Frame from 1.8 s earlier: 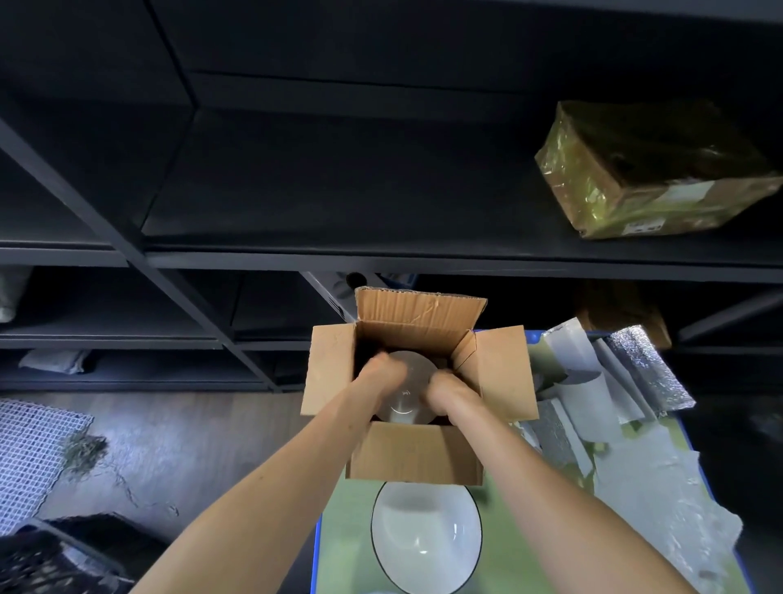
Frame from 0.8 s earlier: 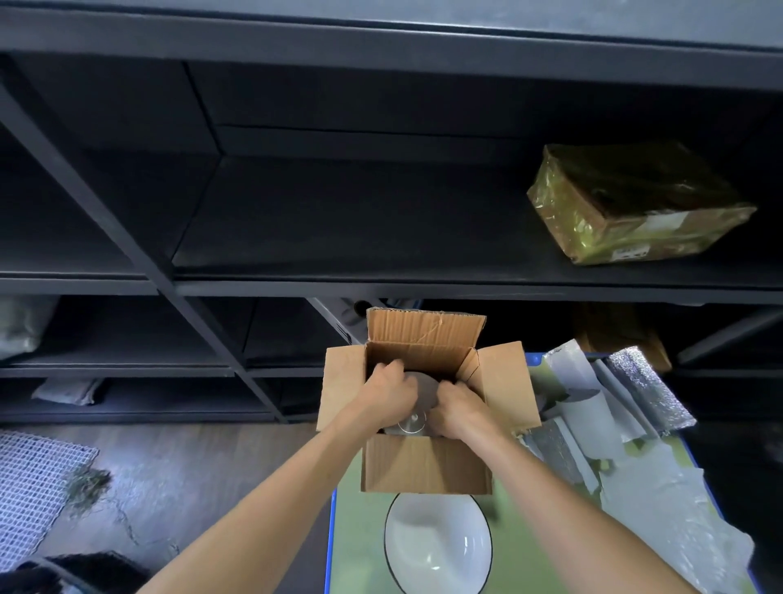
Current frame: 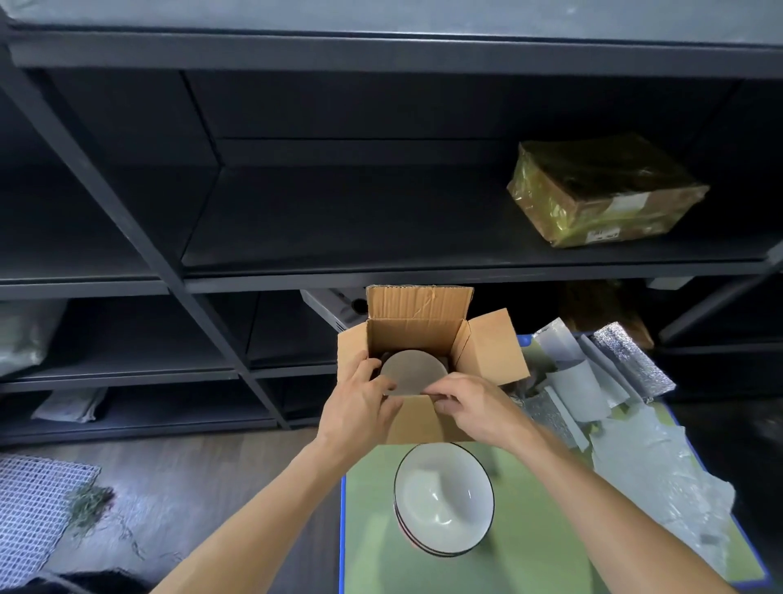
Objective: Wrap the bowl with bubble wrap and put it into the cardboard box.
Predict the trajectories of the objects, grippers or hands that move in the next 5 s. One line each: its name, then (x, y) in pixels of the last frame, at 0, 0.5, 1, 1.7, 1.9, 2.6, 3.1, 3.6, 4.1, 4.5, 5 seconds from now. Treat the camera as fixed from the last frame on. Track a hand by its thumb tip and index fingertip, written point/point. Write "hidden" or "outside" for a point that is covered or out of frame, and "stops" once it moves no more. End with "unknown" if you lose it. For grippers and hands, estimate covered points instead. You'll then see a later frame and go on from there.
white bowl with dark rim: (444, 497) (444, 497) (444, 497) (444, 497) (444, 497) (444, 497) (444, 497) (444, 497) (444, 497) (452, 503) (531, 459)
bubble wrap sheet: (655, 465) (655, 465) (655, 465) (655, 465) (654, 480) (638, 470) (643, 446) (579, 428) (514, 437) (519, 439) (555, 432)
left hand: (401, 390)/(394, 379) (397, 391)/(396, 381) (457, 424)/(465, 418) (644, 487)/(632, 460) (633, 469)/(619, 441) (618, 433)/(617, 439) (619, 407)/(626, 400) (514, 422)/(520, 420) (422, 454)/(431, 432) (431, 441)/(441, 427) (480, 414)/(479, 420)
right hand: (439, 401)/(423, 393) (443, 393)/(427, 382) (506, 429)/(488, 409) (714, 552)/(707, 518) (727, 542)/(722, 524) (706, 498)/(717, 482) (713, 475)/(721, 487) (649, 459)/(649, 459) (569, 450)/(576, 454) (569, 455)/(556, 451) (588, 456)/(570, 451)

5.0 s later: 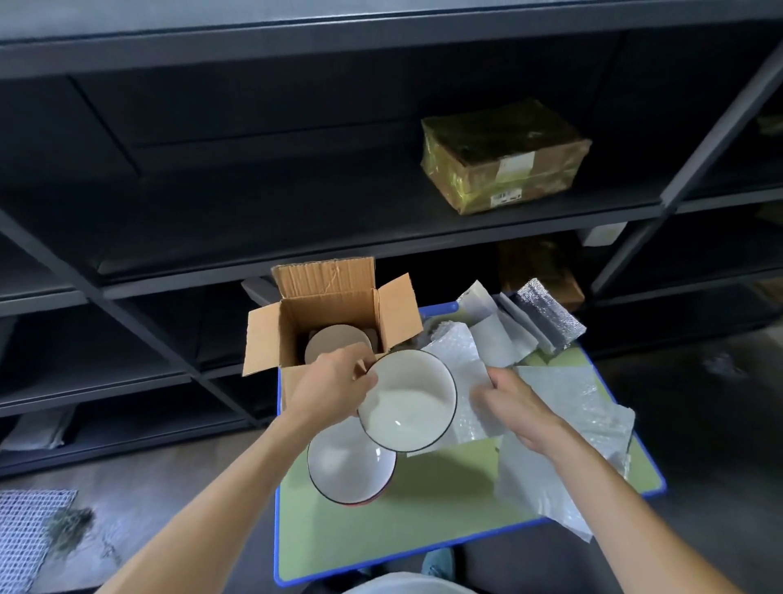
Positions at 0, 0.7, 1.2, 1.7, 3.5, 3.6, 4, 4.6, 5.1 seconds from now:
white bowl with dark rim: (407, 400) (454, 361) (449, 349) (340, 339) (335, 336) (335, 336) (335, 335) (331, 334) (329, 333)
bubble wrap sheet: (465, 382) (460, 408) (455, 405) (363, 390) hidden hidden hidden hidden hidden
left hand: (371, 369)/(369, 374) (411, 356)/(408, 358) (407, 331)/(426, 341) (304, 326)/(314, 365) unknown
right hand: (478, 396)/(463, 393) (472, 370)/(457, 358) (476, 363)/(453, 351) (369, 349)/(362, 338) (355, 351)/(377, 318) (355, 353)/(376, 320) (354, 351)/(372, 316) (343, 343)/(357, 349) (346, 350)/(357, 351)

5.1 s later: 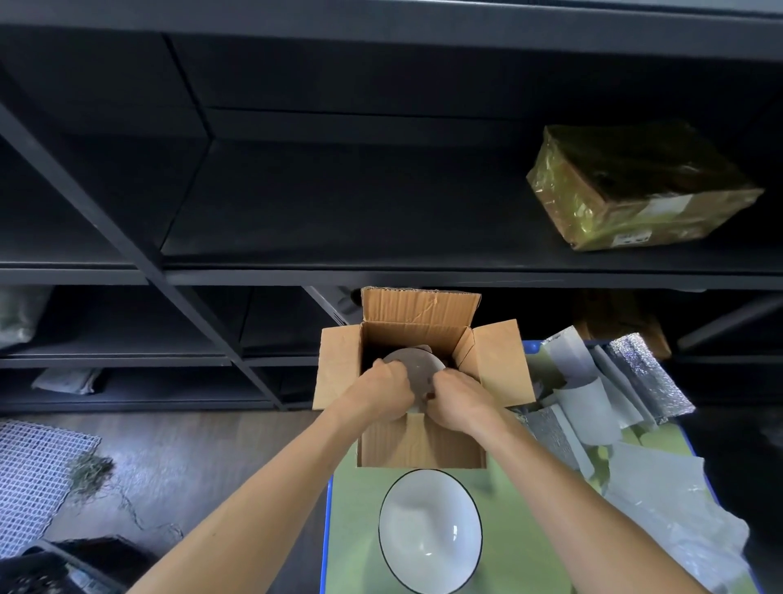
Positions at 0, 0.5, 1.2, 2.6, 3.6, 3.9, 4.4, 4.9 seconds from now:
left hand: (398, 384)/(395, 380) (371, 382)/(358, 338) (364, 382)/(357, 355) (368, 382)/(353, 342) (373, 411)/(358, 359) (403, 436)/(408, 415) (545, 509)/(551, 481) (635, 523)/(630, 490)
right hand: (427, 394)/(437, 394) (378, 407)/(422, 368) (390, 402)/(434, 344) (394, 402)/(442, 345) (410, 393)/(435, 366) (456, 426)/(463, 395) (587, 519)/(594, 483) (714, 585)/(726, 549)

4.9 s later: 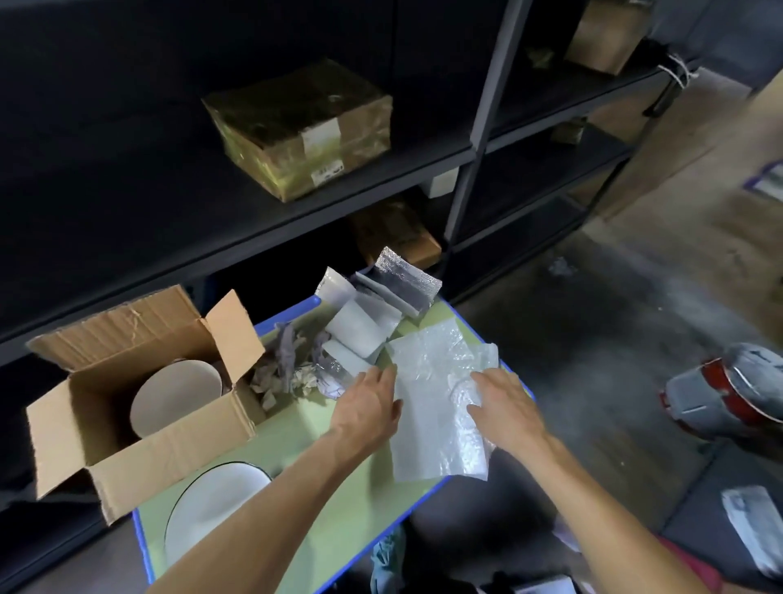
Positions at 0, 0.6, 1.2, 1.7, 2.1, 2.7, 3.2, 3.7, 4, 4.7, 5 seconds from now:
white bowl with dark rim: (214, 509) (214, 509) (214, 509) (214, 509) (222, 528) (169, 511) (119, 435) (143, 442) (146, 432) (122, 435) (115, 391)
bubble wrap sheet: (440, 410) (429, 412) (323, 398) (272, 423) (277, 424) (246, 387) (221, 475) (206, 478) (183, 489) (161, 489) (150, 445)
left hand: (399, 396)/(392, 373) (376, 368)/(377, 371) (239, 378)/(248, 378) (188, 510)/(178, 487) (161, 514)/(171, 497) (103, 495)/(105, 492) (52, 453)/(49, 452) (69, 460)/(66, 457) (73, 439)/(63, 462) (65, 444)/(83, 437) (48, 395)/(70, 416)
right hand: (470, 402)/(474, 371) (467, 377)/(452, 364) (351, 373)/(366, 376) (295, 396)/(311, 392) (307, 400)/(312, 400) (290, 385)/(283, 396) (241, 415)/(218, 416) (202, 366)/(188, 384) (182, 427)/(203, 404) (157, 424)/(182, 411) (163, 372)/(178, 378)

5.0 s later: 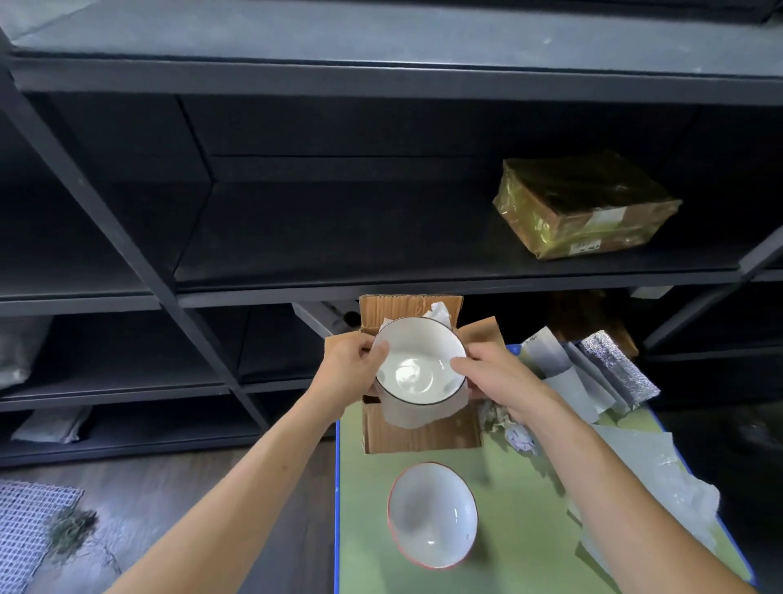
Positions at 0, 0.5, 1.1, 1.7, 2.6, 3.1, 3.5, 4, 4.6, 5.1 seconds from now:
white bowl with dark rim: (420, 360) (411, 362) (411, 372) (411, 371) (400, 370) (401, 368) (410, 373) stops
bubble wrap sheet: (421, 413) (408, 401) (431, 342) stops
left hand: (384, 342)/(380, 362) (384, 346)/(386, 356) (394, 363)/(373, 348) (398, 372)/(375, 346) (363, 381)/(355, 362) (364, 382)/(354, 363) (369, 393)/(362, 374) (458, 430)/(460, 419) (618, 499)/(603, 478) (611, 465)/(586, 457)
right hand: (453, 362)/(450, 370) (449, 361)/(448, 352) (437, 379)/(449, 353) (443, 372)/(449, 349) (378, 398)/(431, 347) (375, 398)/(434, 345) (406, 386)/(433, 374) (499, 442)/(503, 414) (677, 550)/(685, 530) (706, 534)/(713, 539)

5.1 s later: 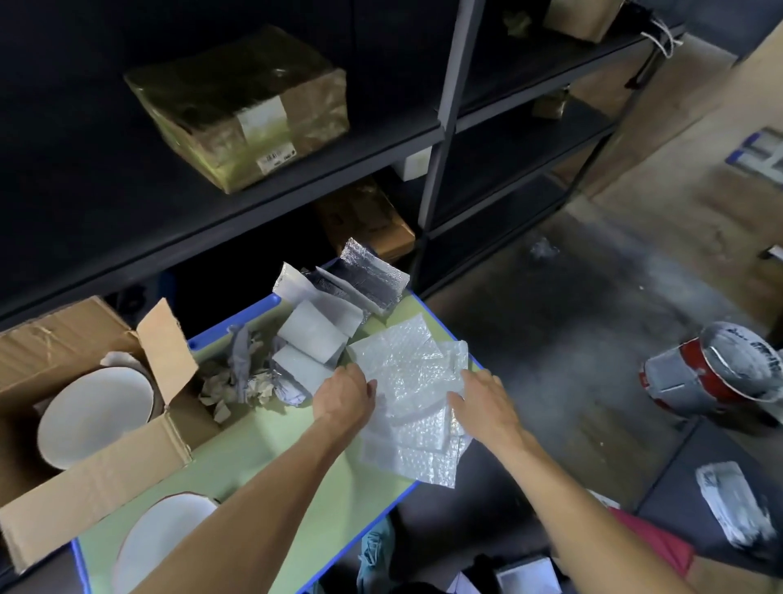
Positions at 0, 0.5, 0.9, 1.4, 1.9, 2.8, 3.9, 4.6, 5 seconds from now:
white bowl with red rim: (161, 539) (161, 539) (161, 539) (161, 539) (161, 539) (170, 569) (121, 514) (82, 513) (80, 496)
bubble wrap sheet: (406, 367) (411, 368) (389, 361) (295, 401) (224, 447) (231, 469) (160, 568) (165, 532) (125, 552)
left hand: (370, 376)/(353, 379) (365, 367)/(367, 376) (337, 367)/(334, 373) (227, 415)/(228, 426) (102, 527)/(113, 517) (97, 565)/(108, 558) (5, 532)/(30, 528) outside/(1, 522) outside/(19, 515)
right hand: (453, 391)/(463, 389) (449, 384)/(457, 375) (422, 358)/(434, 342) (323, 378)/(330, 378) (242, 417)/(274, 413) (262, 434)/(273, 443) (174, 487)/(136, 467) (106, 465)/(105, 467) (104, 484)/(108, 470)

